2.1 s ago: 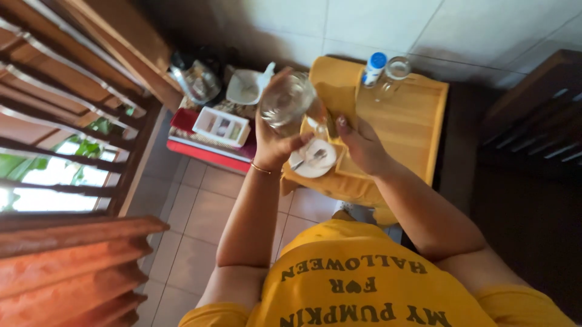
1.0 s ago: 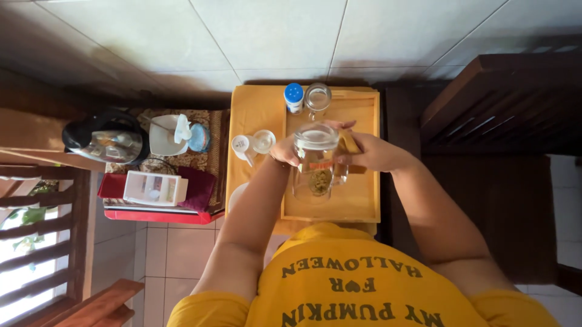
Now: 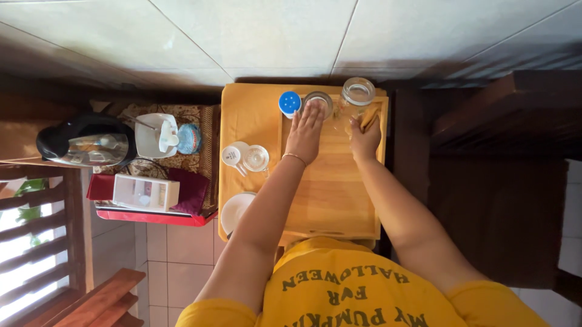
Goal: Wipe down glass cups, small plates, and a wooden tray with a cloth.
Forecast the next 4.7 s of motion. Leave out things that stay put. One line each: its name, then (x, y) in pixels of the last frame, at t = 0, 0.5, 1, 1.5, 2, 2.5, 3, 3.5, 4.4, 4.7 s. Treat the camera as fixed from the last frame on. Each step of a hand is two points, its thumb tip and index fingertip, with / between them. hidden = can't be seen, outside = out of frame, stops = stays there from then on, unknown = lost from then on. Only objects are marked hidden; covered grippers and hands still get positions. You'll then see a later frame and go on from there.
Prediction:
glass beer mug with logo: (356, 100) (350, 104) (348, 103) (347, 103) (328, 118) stops
yellow wiping cloth: (369, 117) (358, 127) (354, 125) (352, 125) (348, 148) (271, 172) (235, 175) (228, 194) (247, 181) (242, 163)
left hand: (313, 131)/(321, 106) (319, 128)/(323, 100) (318, 127)/(322, 99) (317, 131)/(320, 99) (306, 158)/(302, 138) (270, 196)/(260, 175) (236, 207)/(228, 195) (199, 185)/(200, 178) (223, 167)/(228, 151) (235, 164)/(222, 137)
right hand: (351, 118)/(361, 114) (340, 126)/(350, 124) (338, 124)/(350, 121) (334, 125)/(347, 121) (358, 147)/(359, 138) (287, 193)/(277, 161) (250, 187)/(249, 163) (241, 181)/(244, 157) (253, 175)/(251, 181) (258, 155)/(252, 128)

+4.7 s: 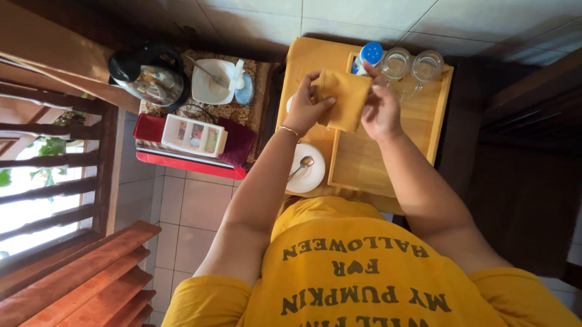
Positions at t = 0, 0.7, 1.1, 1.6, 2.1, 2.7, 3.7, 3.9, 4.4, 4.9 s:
yellow wiping cloth: (343, 100) (355, 103) (343, 113) (334, 107) (268, 128) (265, 182) (175, 315) outside outside outside
footed glass cup with handle: (331, 108) (328, 121) (328, 126) (321, 121) (252, 124) (239, 164) (160, 291) (160, 300) outside outside
left hand: (334, 101)/(325, 74) (330, 134)/(320, 113) (332, 132)/(329, 114) (340, 130)/(327, 108) (285, 113)/(276, 97) (270, 157)/(247, 145) (92, 304)/(122, 268) (93, 304)/(113, 270) outside outside
right hand: (368, 90)/(368, 64) (356, 110)/(359, 96) (342, 121)/(347, 106) (345, 116)/(347, 94) (278, 151)/(268, 120) (265, 194)/(253, 178) (209, 313)/outside outside outside outside

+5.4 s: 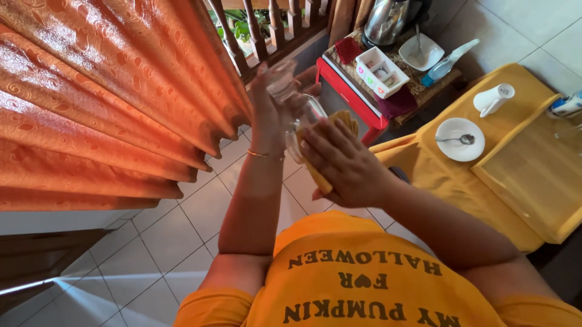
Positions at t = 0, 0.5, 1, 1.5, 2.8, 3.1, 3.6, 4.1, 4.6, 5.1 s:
yellow wiping cloth: (327, 150) (360, 138) (403, 116) (374, 118) (398, 102) (376, 123) (385, 141) (429, 106) (433, 116) (433, 96)
footed glass cup with handle: (296, 111) (337, 126) (385, 91) (370, 75) (391, 77) (376, 64) (373, 80) (394, 110) (395, 111) (410, 89)
left hand: (260, 72)/(295, 73) (323, 94)/(356, 72) (366, 102)/(358, 72) (337, 87)/(347, 72) (390, 105)/(387, 75) (345, 75)/(349, 48) (331, 87)/(355, 75) (353, 93)/(382, 87) (369, 98)/(389, 80) (397, 119)/(381, 79)
right hand: (308, 194)/(305, 142) (336, 163)/(336, 121) (374, 118)/(376, 99) (356, 144)/(369, 99) (383, 116)/(419, 72) (364, 145)/(371, 97) (373, 165)/(377, 116) (430, 138)/(406, 89) (393, 128)/(403, 85) (390, 98)/(403, 75)

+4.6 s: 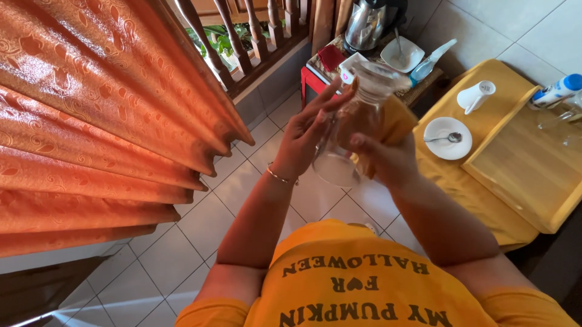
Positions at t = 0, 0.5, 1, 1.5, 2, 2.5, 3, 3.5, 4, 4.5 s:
yellow wiping cloth: (393, 124) (390, 105) (339, 142) (356, 140) (373, 119) (391, 117) (395, 106) (355, 120) (346, 152) (371, 117)
footed glass cup with handle: (355, 123) (367, 101) (336, 94) (350, 97) (349, 117) (354, 130) (363, 113) (323, 93) (301, 90) (318, 103)
left hand: (326, 114)/(346, 93) (358, 131)/(337, 93) (324, 107)/(338, 96) (327, 122)/(351, 104) (327, 116)/(345, 101) (332, 128)/(346, 113) (362, 151)/(338, 100) (326, 120)/(329, 92) (308, 114)/(305, 93) (332, 128)/(321, 101)
right hand: (355, 140)/(362, 96) (349, 110)/(360, 87) (320, 174)/(308, 141) (337, 169)/(320, 142) (356, 145)/(379, 88) (385, 107)/(372, 77) (360, 100)/(361, 87) (342, 133)/(356, 86) (328, 164)/(340, 116) (379, 106)/(368, 93)

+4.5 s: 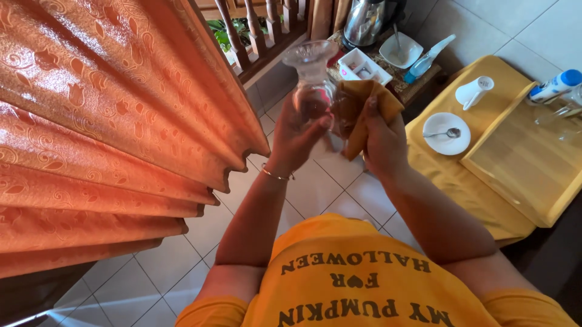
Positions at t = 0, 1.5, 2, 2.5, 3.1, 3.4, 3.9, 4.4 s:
yellow wiping cloth: (366, 109) (342, 84) (335, 109) (379, 96) (360, 138) (381, 95) (353, 95) (359, 101)
footed glass cup with handle: (314, 94) (313, 122) (320, 96) (339, 114) (347, 159) (354, 139) (339, 135) (330, 125)
left hand: (327, 120)/(316, 92) (334, 130)/(309, 105) (336, 129)/(311, 98) (338, 151)/(322, 104) (348, 181)/(357, 136) (350, 168)/(343, 127) (351, 154)/(335, 118) (341, 142)/(317, 106)
right hand: (374, 98)/(363, 85) (329, 132)/(337, 90) (326, 137)/(331, 99) (415, 63)/(362, 64) (356, 158)/(353, 143) (363, 116)/(363, 105) (354, 120)/(350, 88) (354, 125)/(361, 101)

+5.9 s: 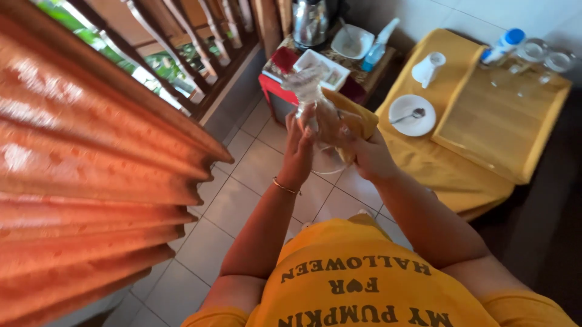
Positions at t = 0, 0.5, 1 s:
yellow wiping cloth: (353, 118) (452, 144) (568, 172)
footed glass cup with handle: (318, 118) (423, 123) (570, 122)
left hand: (311, 131)/(312, 108) (426, 150)/(414, 107) (546, 146)/(575, 107)
right hand: (346, 128)/(338, 111) (449, 138)/(453, 133) (565, 153)/(559, 142)

